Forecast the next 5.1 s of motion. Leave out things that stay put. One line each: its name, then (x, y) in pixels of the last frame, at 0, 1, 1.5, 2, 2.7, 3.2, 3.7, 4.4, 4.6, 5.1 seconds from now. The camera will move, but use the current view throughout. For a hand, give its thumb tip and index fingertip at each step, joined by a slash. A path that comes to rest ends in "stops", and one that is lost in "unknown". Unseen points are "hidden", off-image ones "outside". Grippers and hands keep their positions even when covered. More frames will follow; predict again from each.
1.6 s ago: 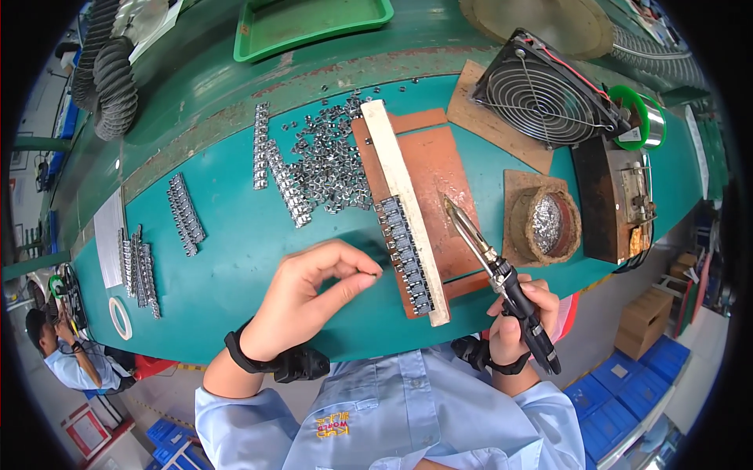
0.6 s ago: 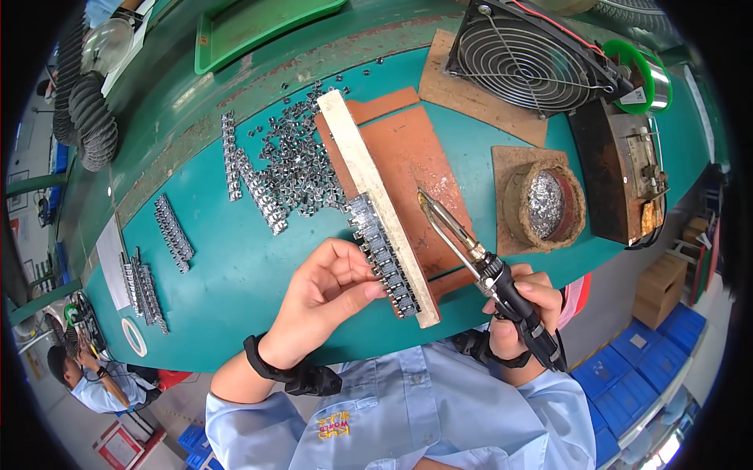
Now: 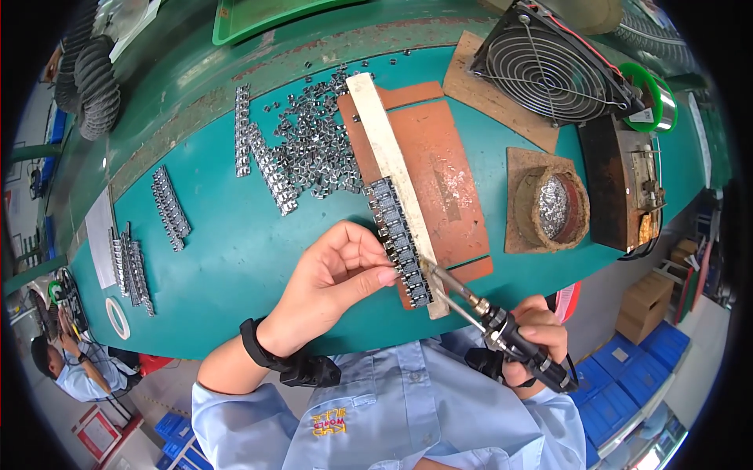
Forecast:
black-handled soldering iron: (499, 325) (494, 331) (487, 331) (515, 257) (513, 259) (512, 258) (509, 258) (508, 261) stops
tiny metal switch: hidden hidden hidden hidden (327, 199) (332, 198) (361, 256) (395, 279) stops
left hand: (389, 274)/(376, 254) (394, 275)/(383, 257) (394, 274)/(383, 256) (396, 276)/(385, 257) (317, 209)/(311, 197) (318, 205)/(313, 196) (350, 263)/(349, 254) (391, 289)/(384, 260) (392, 286)/(381, 254) (392, 285)/(379, 255)
right hand: (496, 368)/(527, 327) (492, 374)/(520, 334) (487, 374)/(514, 332) (515, 317)/(540, 266) (508, 318)/(533, 273) (505, 312)/(532, 270) (502, 308)/(529, 270) (496, 309)/(526, 275) (493, 312)/(525, 278) (492, 315)/(525, 280)

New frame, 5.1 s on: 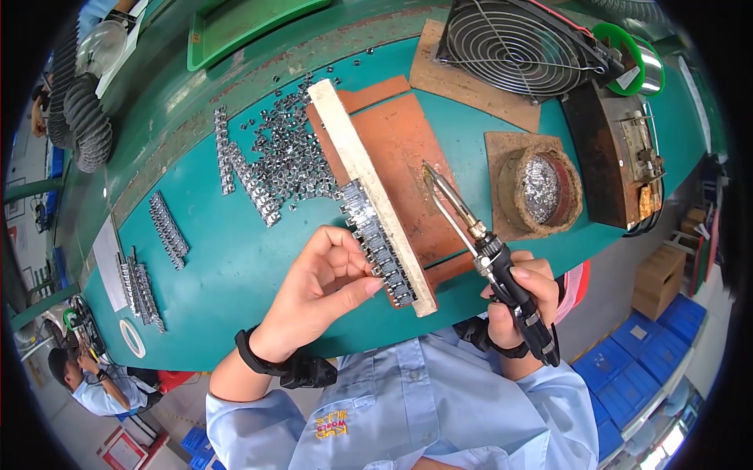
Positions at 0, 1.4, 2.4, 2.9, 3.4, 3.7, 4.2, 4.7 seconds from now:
black-handled soldering iron: (491, 254) (490, 262) (480, 332) (483, 333) (493, 329) (504, 258) (493, 258) (492, 262)
tiny metal switch: hidden hidden hidden hidden hidden hidden (294, 208) (377, 293)
left hand: (375, 285)/(359, 257) (373, 283)/(358, 260) (378, 286)/(366, 261) (377, 286)/(366, 261) (380, 285)/(365, 260) (382, 287)/(369, 260) (289, 217)/(281, 207) (367, 300)/(361, 288)
right hand: (482, 308)/(513, 269) (479, 313)/(511, 274) (477, 374)/(503, 333) (485, 377)/(506, 335) (492, 377)/(519, 332) (506, 325)/(533, 272) (487, 311)/(520, 273) (484, 314)/(514, 272)

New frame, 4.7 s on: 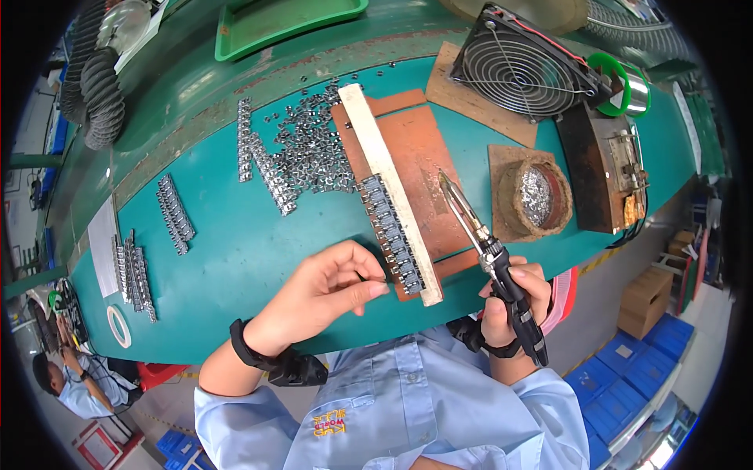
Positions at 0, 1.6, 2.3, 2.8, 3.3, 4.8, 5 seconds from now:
black-handled soldering iron: (494, 258) (496, 325) (484, 332) (488, 334) (488, 334) (491, 256) (489, 254)
tiny metal switch: (387, 283) (397, 285) (403, 281) stops
left hand: (377, 289)/(373, 277) (389, 287)/(378, 271) (394, 287)/(383, 270) unknown
right hand: (487, 306)/(514, 268) (494, 365)/(521, 327) (486, 372)/(509, 334) (491, 373)/(513, 336) (490, 373)/(512, 337) (481, 301)/(511, 270) (480, 300)/(508, 269)

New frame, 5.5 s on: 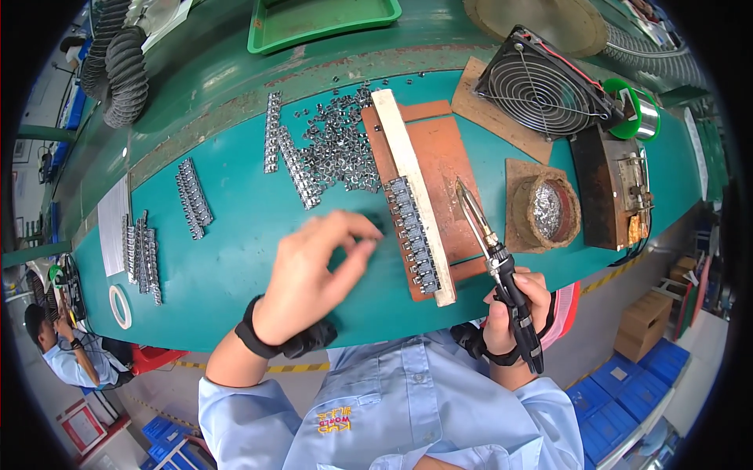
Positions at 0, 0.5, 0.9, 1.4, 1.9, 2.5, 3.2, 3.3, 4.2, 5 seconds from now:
black-handled soldering iron: (500, 263) (497, 264) (494, 265) (491, 266) (492, 266) (483, 269) (456, 262) (457, 261) (465, 270) (503, 251)
tiny metal switch: (380, 239) (407, 294) (412, 291) (411, 294) (410, 294) (409, 294) (413, 294) (410, 297) (417, 325) (410, 291)
left hand: (365, 248)/(366, 236) (396, 306)/(404, 290) (404, 297)/(397, 265) (403, 296)/(394, 263) (401, 297)/(391, 256) (401, 297)/(394, 250) (402, 297)/(397, 248) (398, 301)/(396, 255) (407, 326)/(404, 317) (403, 296)/(390, 276)
right hand: (488, 303)/(516, 276) (485, 303)/(513, 278) (484, 305)/(513, 278) (478, 305)/(512, 282) (477, 305)/(512, 280) (452, 321)/(473, 296) (433, 309)/(443, 296) (432, 308)/(446, 295) (420, 335)/(452, 316) (465, 303)/(494, 285)

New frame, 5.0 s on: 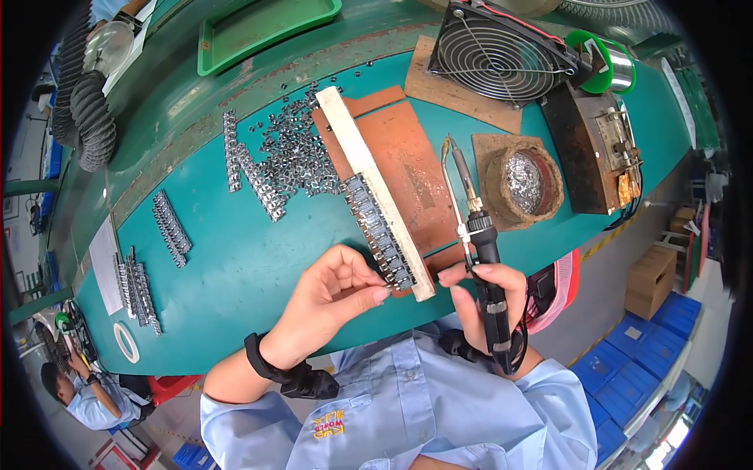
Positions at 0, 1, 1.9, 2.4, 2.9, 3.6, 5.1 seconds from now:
black-handled soldering iron: (481, 233) (474, 238) (496, 330) (483, 335) (490, 336) (496, 333) (557, 300)
left hand: (383, 294)/(367, 276) (386, 297)/(374, 277) (389, 294)/(379, 281) (391, 294)/(381, 281) unknown
right hand: (450, 292)/(474, 271) (447, 288)/(470, 273) (490, 370)/(518, 327) (484, 372)/(501, 335) (492, 373)/(510, 335) (495, 372)/(514, 334) (529, 326)/(559, 301)

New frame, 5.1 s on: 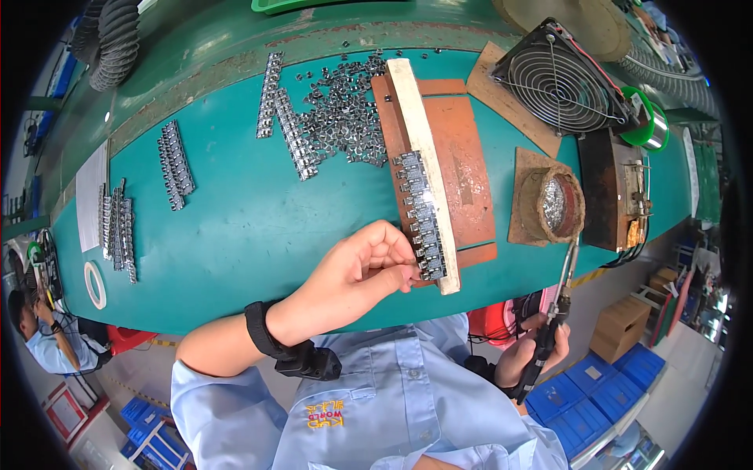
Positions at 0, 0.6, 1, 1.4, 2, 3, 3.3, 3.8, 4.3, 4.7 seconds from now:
black-handled soldering iron: (555, 318) (520, 291) (500, 325) (496, 325) (491, 328) (495, 324) (547, 312) (547, 298) (556, 291) (519, 231)
right hand: (526, 338)/(557, 320) (503, 337)/(531, 308) (500, 366)/(516, 335) (496, 363)/(511, 335) (491, 364)/(506, 338) (493, 365)/(508, 334) (520, 367)/(549, 330) (528, 333)/(557, 313) (535, 329)/(565, 298) (510, 281)/(526, 241)

